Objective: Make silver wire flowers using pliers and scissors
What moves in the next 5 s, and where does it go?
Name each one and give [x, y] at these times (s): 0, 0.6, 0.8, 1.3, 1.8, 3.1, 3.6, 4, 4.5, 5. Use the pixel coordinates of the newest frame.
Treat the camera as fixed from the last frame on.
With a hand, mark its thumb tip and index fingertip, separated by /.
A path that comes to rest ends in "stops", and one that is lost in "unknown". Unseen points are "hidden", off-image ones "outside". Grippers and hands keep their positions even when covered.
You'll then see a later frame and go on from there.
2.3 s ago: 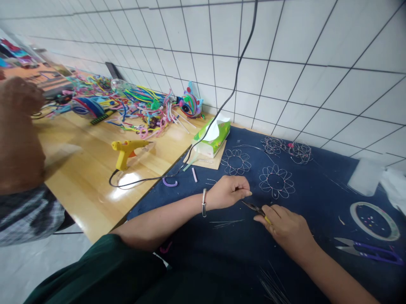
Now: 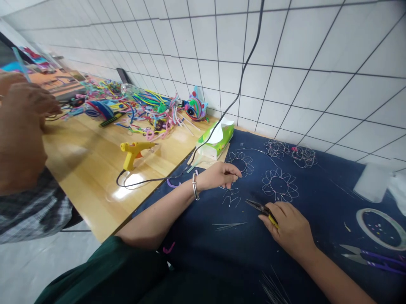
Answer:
short bent silver wire: [236, 181] [244, 192] [242, 192] [243, 192] [242, 196] [243, 202] [241, 207] stops
left hand: [237, 178]/[242, 176] [245, 187]/[251, 186] [245, 189]/[249, 189] [247, 188]/[250, 186] [244, 193]/[248, 194] [244, 196]/[247, 200] [244, 201]/[246, 204] [244, 203]/[246, 207] stops
right hand: [264, 217]/[267, 208] [270, 213]/[274, 202] [270, 213]/[273, 202] [269, 213]/[273, 202] [269, 213]/[272, 202] [270, 217]/[271, 205] [268, 220]/[269, 208] [269, 221]/[268, 210] stops

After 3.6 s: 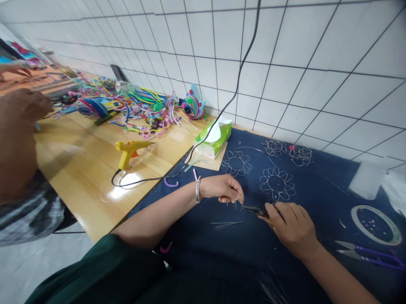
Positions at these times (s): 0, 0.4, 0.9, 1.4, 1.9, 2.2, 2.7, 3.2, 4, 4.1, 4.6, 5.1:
right hand: [266, 218]/[266, 206] [266, 219]/[266, 208] [266, 219]/[266, 209] [263, 221]/[265, 210] [260, 220]/[264, 212] [261, 221]/[265, 217] [261, 219]/[266, 213] [264, 220]/[265, 207] [264, 220]/[264, 210] [265, 220]/[264, 210] [262, 221]/[264, 211] [260, 223]/[264, 215]

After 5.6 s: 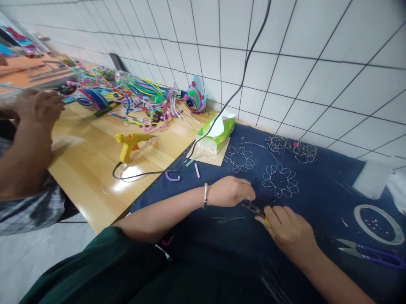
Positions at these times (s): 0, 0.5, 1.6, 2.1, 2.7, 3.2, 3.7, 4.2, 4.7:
yellow-handled pliers: [263, 215] [264, 218] [277, 213] [281, 207] [281, 206] [276, 205] [271, 207] [267, 204] [266, 204]
short bent silver wire: [249, 204] [250, 207] [259, 204] hidden hidden hidden [256, 202] [256, 186] [256, 187]
left hand: [251, 197]/[255, 202] [248, 199]/[254, 206] [259, 197]/[263, 201] [265, 208]/[264, 213] [264, 209]/[263, 215] [264, 209]/[262, 213] [259, 194]/[258, 200] [255, 183]/[252, 187] [253, 183]/[253, 187]
right hand: [263, 219]/[267, 210] [262, 221]/[268, 217] [268, 217]/[265, 210] [268, 216]/[268, 225] [265, 217]/[266, 227] [266, 217]/[263, 225] [269, 213]/[267, 203] [273, 213]/[265, 201] [269, 212]/[265, 201]

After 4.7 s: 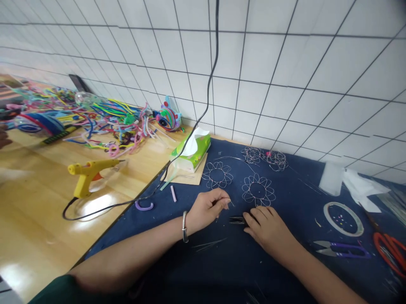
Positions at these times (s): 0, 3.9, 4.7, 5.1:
yellow-handled pliers: [244, 220] [254, 227] stops
short bent silver wire: [232, 203] [235, 215] [233, 197] [241, 188]
left hand: [229, 200]/[229, 203] [231, 209]/[232, 213] [232, 192]/[232, 194] [242, 186]/[241, 188]
right hand: [248, 227]/[244, 215] [328, 276]/[333, 289] [265, 188]/[267, 181] [256, 182]/[256, 182]

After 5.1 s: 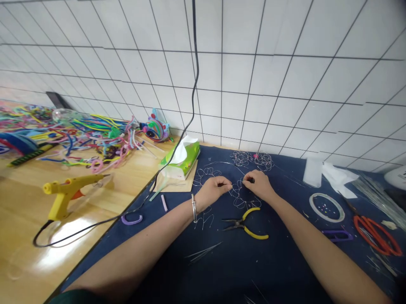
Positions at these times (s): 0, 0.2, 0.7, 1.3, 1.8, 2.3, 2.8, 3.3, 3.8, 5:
silver wire flower: [245, 193] [244, 195] [239, 199] [237, 200] [237, 198] [237, 196] [236, 191] stops
left hand: [232, 185]/[232, 188] [231, 184]/[232, 188] [238, 191]/[237, 194] [235, 189]/[234, 192] [235, 189]/[233, 191] [230, 181]/[229, 185] [229, 182]/[230, 184] [230, 189]/[232, 191] [230, 193]/[231, 197] [232, 198]/[233, 200]
right hand: [245, 181]/[246, 181] [244, 181]/[245, 183] [241, 182]/[241, 184] [240, 185]/[239, 187] [241, 185]/[240, 188] [242, 184]/[242, 186] [245, 181]/[247, 186] [246, 181]/[244, 176] [247, 182]/[242, 178] [246, 185]/[243, 180]

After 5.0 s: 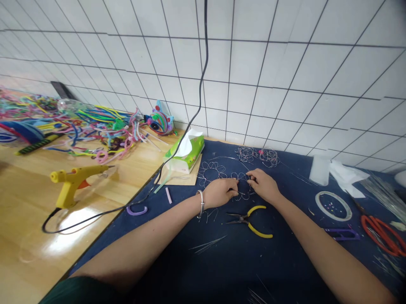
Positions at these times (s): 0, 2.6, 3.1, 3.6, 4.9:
silver wire flower: [243, 186] [242, 187] [240, 177] [243, 172] [232, 182]
left hand: [237, 193]/[238, 196] [221, 198]/[221, 201] [225, 193]/[224, 195] [233, 182]/[232, 184] [233, 206]/[236, 206]
right hand: [250, 181]/[247, 176] [251, 189]/[257, 190] [249, 179]/[250, 182] [251, 178]/[252, 181] [250, 175]/[240, 188]

